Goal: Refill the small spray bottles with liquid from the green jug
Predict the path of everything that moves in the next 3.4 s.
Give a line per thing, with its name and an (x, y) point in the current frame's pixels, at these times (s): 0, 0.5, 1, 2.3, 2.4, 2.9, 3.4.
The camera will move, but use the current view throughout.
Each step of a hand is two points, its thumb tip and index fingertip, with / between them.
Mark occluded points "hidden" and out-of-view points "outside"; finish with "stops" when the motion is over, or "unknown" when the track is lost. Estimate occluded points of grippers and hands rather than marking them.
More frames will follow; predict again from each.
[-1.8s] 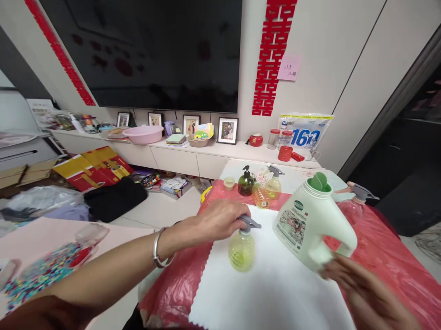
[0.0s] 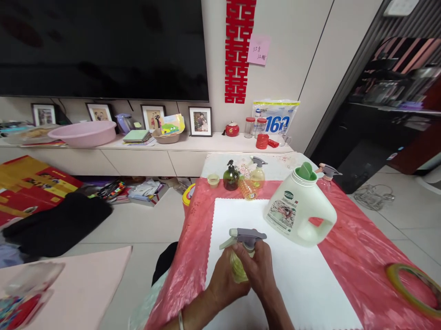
ribbed yellow spray bottle: hidden (246, 270) (242, 264) (244, 258) (246, 260) stops
grey trigger spray head with tube: (245, 237) (249, 244) (252, 234) (243, 220) (248, 215) (250, 158) (236, 201)
right hand: (236, 241)/(236, 245) (239, 256)/(237, 249) (242, 241)/(252, 223) (243, 236)/(242, 230) (248, 228)/(245, 224) (245, 173)/(250, 171) (235, 206)/(240, 207)

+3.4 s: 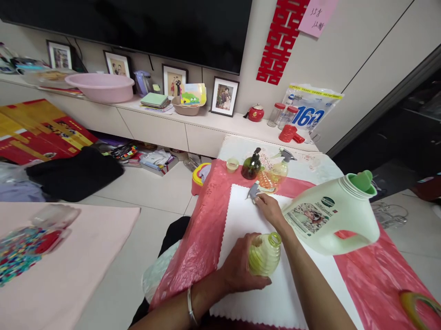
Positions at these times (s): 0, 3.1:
ribbed yellow spray bottle: (264, 255) (266, 227)
large pale green jug: (332, 216) (392, 294)
left hand: (268, 286)/(261, 238) (265, 247)/(258, 215)
right hand: (251, 196)/(255, 199) (430, 297)/(418, 272)

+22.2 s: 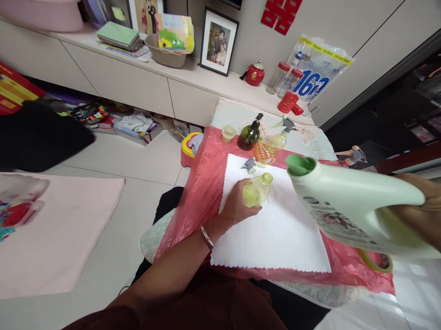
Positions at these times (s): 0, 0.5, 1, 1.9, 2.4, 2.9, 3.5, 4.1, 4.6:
ribbed yellow spray bottle: (256, 191) (257, 192) (260, 192) (266, 196) stops
grey trigger spray head with tube: (249, 165) (249, 165) (249, 165) (249, 165) (249, 165) (246, 157) (236, 112) (253, 156) (260, 171)
large pale green jug: (358, 206) (329, 171) (310, 171) (316, 178) stops
left hand: (260, 207)/(250, 180) (259, 208)/(248, 180) (263, 210)/(245, 177) (255, 194)/(248, 179) (249, 177)/(244, 174) (270, 173)/(261, 163) (280, 137)/(259, 130) (274, 175)/(265, 170) (277, 185)/(271, 180)
right hand: (389, 200)/(385, 184) (348, 182)/(348, 183) (321, 186)/(321, 184) (270, 196)/(262, 203) (283, 200)/(269, 195) (278, 206)/(267, 200) (274, 204)/(274, 192) (272, 204)/(271, 193) (272, 204)/(270, 194)

